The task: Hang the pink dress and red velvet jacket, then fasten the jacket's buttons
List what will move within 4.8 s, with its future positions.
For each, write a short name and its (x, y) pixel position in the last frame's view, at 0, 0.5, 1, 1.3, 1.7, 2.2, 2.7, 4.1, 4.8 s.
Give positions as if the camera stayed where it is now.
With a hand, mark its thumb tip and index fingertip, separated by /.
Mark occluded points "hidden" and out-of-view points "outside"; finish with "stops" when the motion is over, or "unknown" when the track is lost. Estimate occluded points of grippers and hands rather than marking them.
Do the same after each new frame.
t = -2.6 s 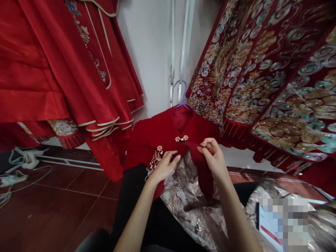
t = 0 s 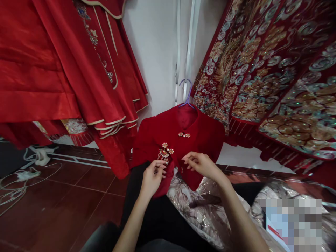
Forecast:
left hand: (164, 165)/(165, 163) (165, 169)/(168, 161) (168, 166)/(170, 164) (168, 166)/(168, 164) (167, 167)/(168, 164) (167, 166)/(167, 165) (160, 161)/(163, 159) (169, 168)/(168, 168) (165, 169)/(167, 170)
right hand: (186, 161)/(183, 162) (176, 174)/(178, 166) (178, 161)/(179, 158) (172, 164)/(171, 161) (172, 164)/(170, 162) (171, 163)/(169, 162) (187, 155)/(190, 156) (172, 166)/(171, 164) (171, 168)/(169, 165)

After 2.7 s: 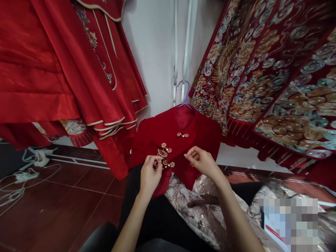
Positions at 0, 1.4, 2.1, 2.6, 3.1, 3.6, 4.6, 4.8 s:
left hand: (159, 161)/(161, 159) (168, 168)/(167, 168) (164, 169)/(166, 170) (166, 168)/(166, 167) (169, 169)/(167, 168) (171, 171)/(167, 169) (169, 149)/(169, 149) (167, 148)/(167, 148)
right hand: (185, 155)/(188, 156) (171, 166)/(169, 164) (169, 168)/(168, 166) (169, 166)/(168, 163) (171, 168)/(169, 165) (171, 168)/(169, 166) (188, 176)/(183, 173) (187, 176)/(183, 174)

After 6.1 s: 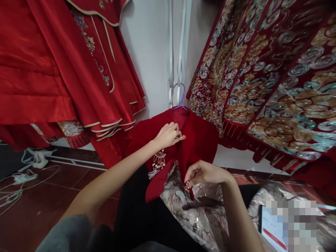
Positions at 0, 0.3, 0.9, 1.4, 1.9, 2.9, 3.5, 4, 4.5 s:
red velvet jacket: (176, 150) (176, 150) (176, 149) (174, 125) (173, 125) (141, 162) (141, 166) stops
pink brocade dress: (198, 213) (198, 213) (198, 213) (188, 190) (185, 187) (185, 188) (186, 188) stops
left hand: (182, 139)/(179, 138) (184, 140)/(181, 139) (179, 139)/(176, 138) (151, 132)/(148, 131) (152, 134)/(145, 129) (149, 120)/(151, 124) (142, 136)/(142, 139) (146, 126)/(143, 131) (147, 128)/(144, 132)
right hand: (189, 187)/(185, 184) (189, 184)/(184, 181) (181, 129)/(181, 124) (192, 125)/(203, 124) (201, 123)/(208, 126) (213, 128)/(210, 126) (215, 151)/(214, 151) (223, 149)/(222, 150) (236, 146)/(236, 146)

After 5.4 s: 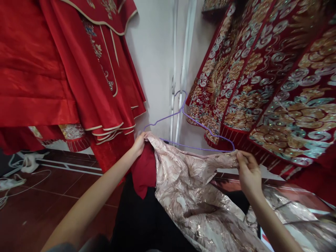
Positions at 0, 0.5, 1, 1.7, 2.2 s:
left hand: (150, 131)/(146, 136) (150, 133)/(148, 138) (141, 135)/(140, 136) (146, 139)/(142, 134) (141, 141)/(140, 136)

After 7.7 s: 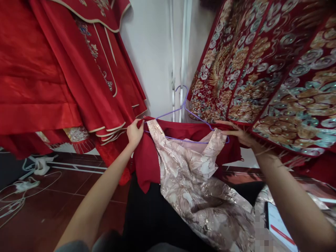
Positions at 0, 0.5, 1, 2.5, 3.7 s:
red velvet jacket: (177, 131) (178, 132) (175, 130) (180, 144) (179, 145)
left hand: (144, 122)/(143, 121) (146, 126)/(146, 130) (141, 116)/(137, 118) (181, 149)/(179, 143) (184, 144)/(182, 146)
right hand: (222, 132)/(216, 124) (202, 134)/(210, 130) (213, 121)/(217, 120) (187, 143)/(184, 138) (186, 143)/(190, 133)

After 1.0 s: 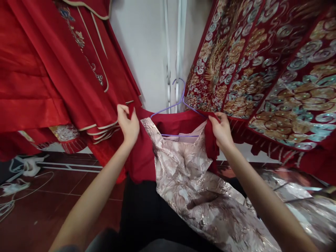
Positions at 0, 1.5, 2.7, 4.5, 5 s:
red velvet jacket: (171, 126) (176, 141) stops
left hand: (134, 111)/(131, 114) (177, 145)/(175, 139) (180, 140)/(178, 142) (165, 158)/(166, 153) (155, 153)/(152, 147)
right hand: (209, 116)/(213, 116) (183, 139)/(180, 134) (182, 139)/(185, 129) (166, 163)/(167, 155) (164, 153)/(163, 146)

